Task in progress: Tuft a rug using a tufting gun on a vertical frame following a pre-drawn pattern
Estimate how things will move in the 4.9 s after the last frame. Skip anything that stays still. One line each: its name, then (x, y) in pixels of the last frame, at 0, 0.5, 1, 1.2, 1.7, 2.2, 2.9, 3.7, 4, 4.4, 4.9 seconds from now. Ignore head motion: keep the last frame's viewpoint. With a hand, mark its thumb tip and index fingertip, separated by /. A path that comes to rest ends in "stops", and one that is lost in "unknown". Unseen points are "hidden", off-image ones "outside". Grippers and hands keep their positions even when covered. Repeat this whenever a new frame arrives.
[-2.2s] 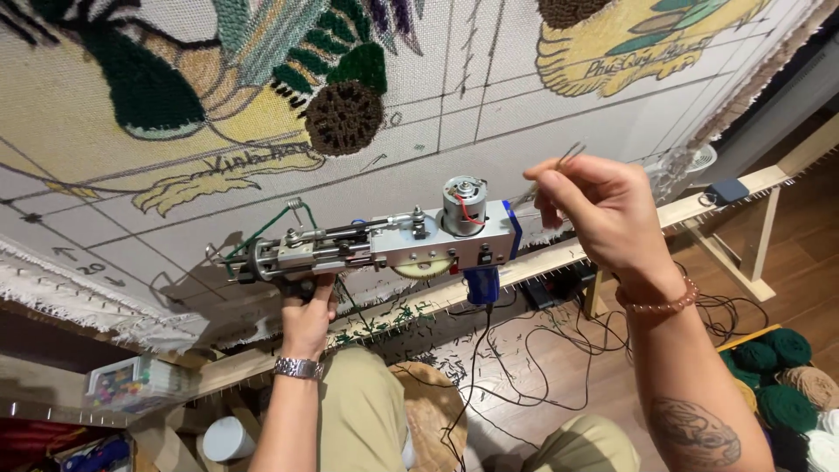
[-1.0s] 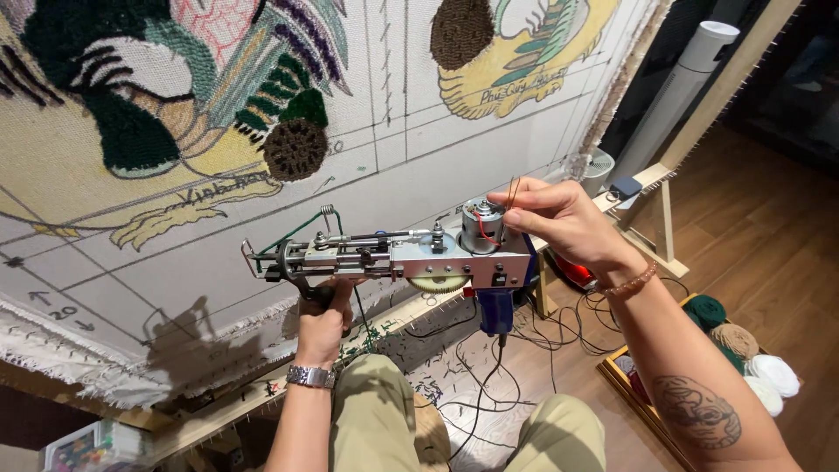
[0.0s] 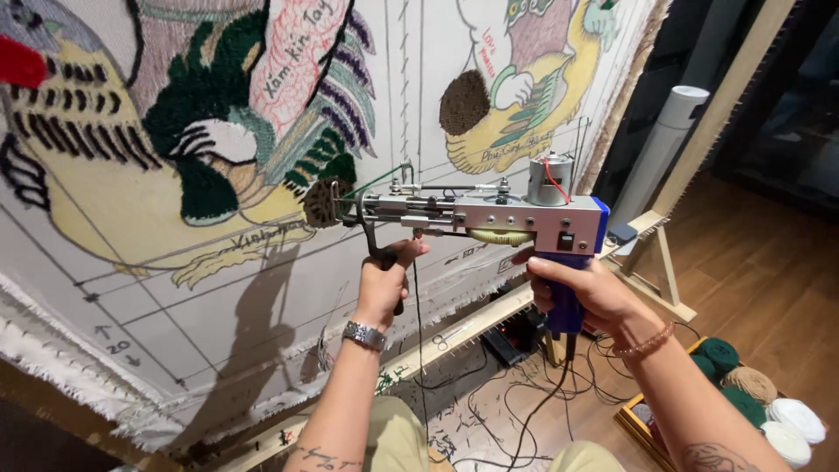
silver and blue tufting gun: (496, 220) (519, 222) (532, 138) (536, 123) (561, 113) (535, 90) (518, 89) (464, 84) (456, 82) stops
dark green yarn strand: (418, 315) (436, 320) (438, 271) (446, 277) (465, 270) (460, 256) (450, 244) (423, 222) (424, 211) (417, 205) (413, 210)
left hand: (420, 246)/(419, 242) (440, 251)/(434, 248) (450, 170)/(435, 168) (446, 169)/(440, 160) (474, 159)/(450, 148) (453, 138)/(434, 129) (438, 134)/(417, 125) (411, 116)/(395, 109) (407, 110)/(394, 107) (404, 108)/(397, 103) (400, 114)/(396, 104)
right hand: (528, 263)/(534, 275) (554, 283)/(561, 292) (558, 216)/(554, 209) (553, 200)/(558, 203) (585, 198)/(581, 199) (558, 170)/(563, 174) (535, 162)/(533, 163) (472, 154)/(474, 158) (454, 147)/(459, 161) (445, 145)/(452, 156) (454, 120)/(441, 137)

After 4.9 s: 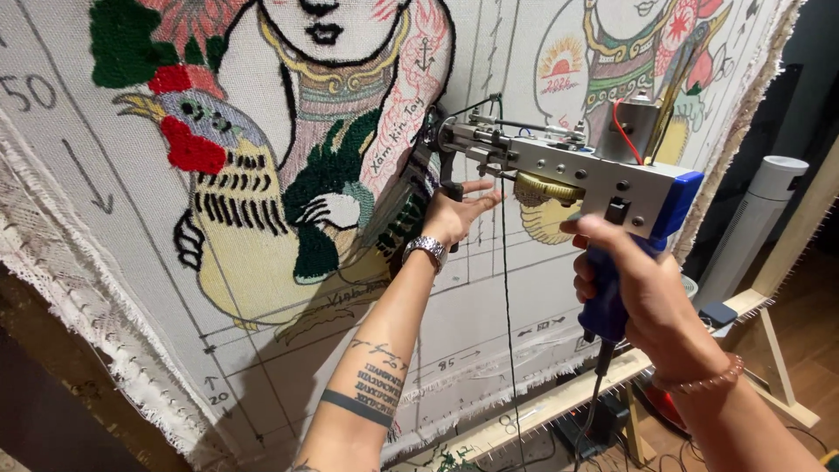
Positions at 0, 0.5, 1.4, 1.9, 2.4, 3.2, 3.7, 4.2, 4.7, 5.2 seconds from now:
silver and blue tufting gun: (564, 170) (569, 172) (565, 157) (627, 185) (671, 198) (649, 191) (624, 183) (564, 165) (563, 150) (645, 176)
dark green yarn strand: (506, 288) (511, 286) (523, 282) (548, 302) (579, 315) (564, 315) (540, 314) (521, 296) (521, 275) (591, 296)
left hand: (499, 197)/(494, 187) (503, 197)/(495, 189) (507, 187)/(496, 186) (533, 217)/(540, 206) (563, 230)/(554, 216) (559, 224)/(552, 211) (547, 216)/(542, 205) (511, 185)/(513, 188) (506, 172)/(509, 175) (551, 215)/(559, 201)
right hand: (585, 220)/(562, 232) (621, 203)/(574, 243) (615, 189)/(567, 234) (705, 238)/(631, 254) (765, 265)/(673, 273) (731, 238)/(659, 267) (694, 227)/(641, 257) (604, 210)/(592, 231) (603, 190)/(581, 231) (719, 226)/(647, 248)

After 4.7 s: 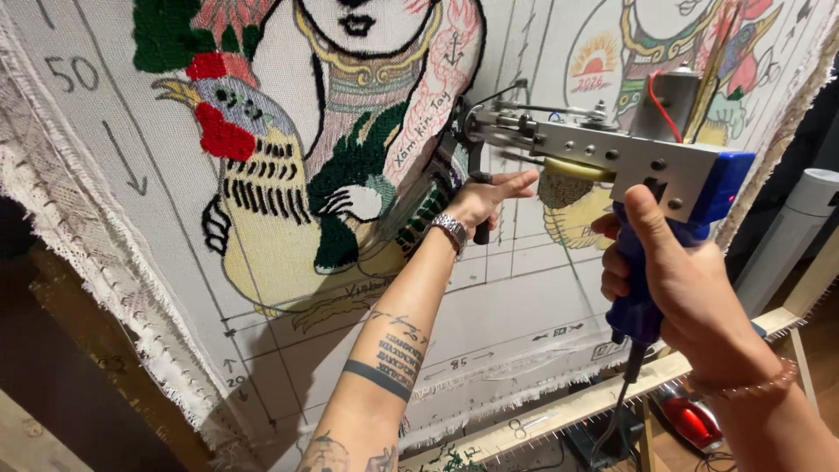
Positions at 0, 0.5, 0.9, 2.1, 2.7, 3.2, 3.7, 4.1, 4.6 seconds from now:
silver and blue tufting gun: (593, 149) (679, 178) (737, 232) (623, 407) (524, 365) (515, 370) (513, 374) (499, 371) (516, 377)
dark green yarn strand: (540, 275) (613, 300) (613, 336) (545, 435) (653, 454) (593, 434) (527, 412) outside outside
left hand: (531, 170)/(533, 174) (577, 216)/(584, 202) (616, 255)/(621, 247) (526, 408)/(528, 394) (485, 379)/(477, 398) (479, 384)/(467, 406) (468, 382)/(461, 401) (454, 389)/(444, 400) (466, 391)/(457, 403)
right hand: (634, 191)/(608, 232) (757, 233)/(676, 253) outside/(737, 306) outside outside unknown

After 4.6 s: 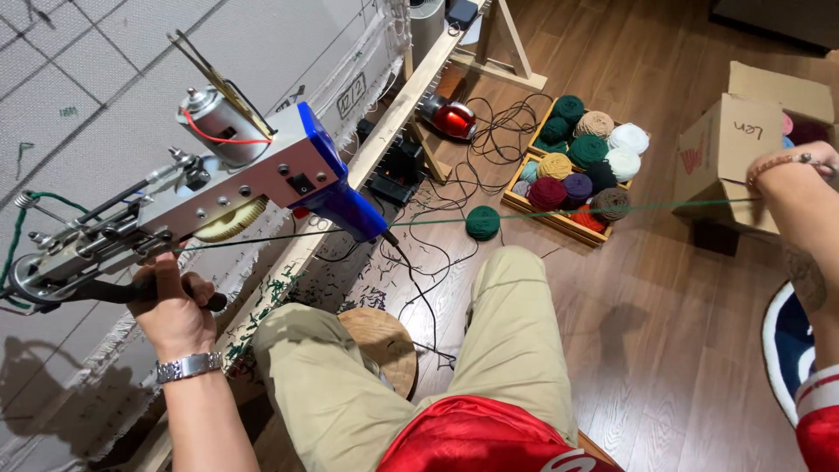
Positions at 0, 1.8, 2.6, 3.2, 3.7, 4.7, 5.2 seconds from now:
silver and blue tufting gun: (220, 194) (314, 228) (305, 184) (287, 157) (248, 84) outside outside
dark green yarn ball: (482, 223) (456, 247) (451, 239) stops
dark green yarn strand: (537, 215) hidden hidden hidden (202, 228) outside outside
left hand: (164, 253)/(165, 271) (238, 263)/(244, 281) (235, 275)/(233, 273) (221, 237)/(217, 234) (131, 157)/(131, 166) unknown
right hand: (735, 217)/(788, 199) (564, 3)/(579, 16) (435, 218)/(404, 180) (340, 172)/(352, 177) (312, 123)/(334, 130) outside outside

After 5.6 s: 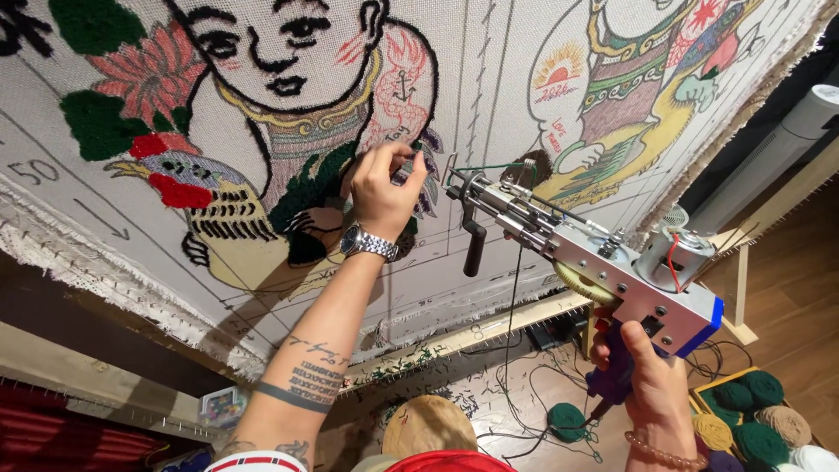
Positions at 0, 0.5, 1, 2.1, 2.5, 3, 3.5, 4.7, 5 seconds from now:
silver and blue tufting gun: (593, 262) (599, 265) (596, 265) (570, 260) (569, 270) (576, 270) (569, 267) (539, 238) (524, 232)
dark green yarn strand: (513, 299) (513, 297) (509, 297) (483, 311) (485, 315) (485, 313) (480, 308) (475, 289) (473, 282)
left hand: (418, 157)/(411, 151) (410, 154)/(413, 147) (417, 157)/(411, 143) (489, 256)/(486, 247) (495, 259)/(498, 258) (498, 266)/(493, 269) (494, 254)/(495, 247) (481, 228)/(476, 232) (474, 219)/(470, 221)
right hand: (627, 320)/(625, 315) (630, 317)/(623, 321) (629, 318)/(619, 315) (572, 321)/(589, 314) (572, 333)/(591, 326) (579, 331)/(594, 325) (574, 326)/(589, 325) (538, 293)/(556, 301) (518, 283)/(533, 303)

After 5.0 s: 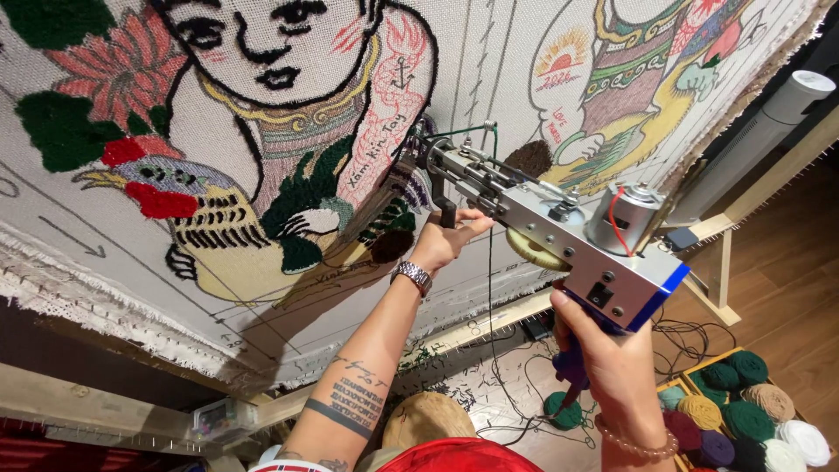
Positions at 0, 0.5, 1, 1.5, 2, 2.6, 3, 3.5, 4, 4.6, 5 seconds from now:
silver and blue tufting gun: (551, 236) (522, 214) (524, 210) (535, 217) (607, 262) (592, 256) (583, 247) (564, 231) (534, 217) (530, 202) (544, 206)
dark green yarn strand: (490, 288) (481, 272) (482, 266) (480, 264) (498, 299) (495, 302) (487, 300) (479, 286) (467, 273) (465, 261) (484, 260)
left hand: (489, 221)/(484, 223) (471, 204)/(460, 198) (472, 195)/(456, 187) (486, 206)/(468, 192) (525, 243)/(527, 241) (513, 245)/(517, 250) (507, 239)/(511, 242) (498, 230)/(496, 237) (488, 212)/(480, 210) (483, 196)/(482, 200) (488, 203)/(487, 202)
right hand: (555, 294)/(572, 316) (524, 275)/(537, 297) (524, 264)/(539, 288) (542, 279)/(556, 302) (622, 326)/(635, 333) (603, 322)/(619, 316) (592, 313)/(605, 311) (569, 291)/(580, 300) (536, 276)/(551, 295) (528, 256)/(542, 278) (543, 261)/(558, 285)

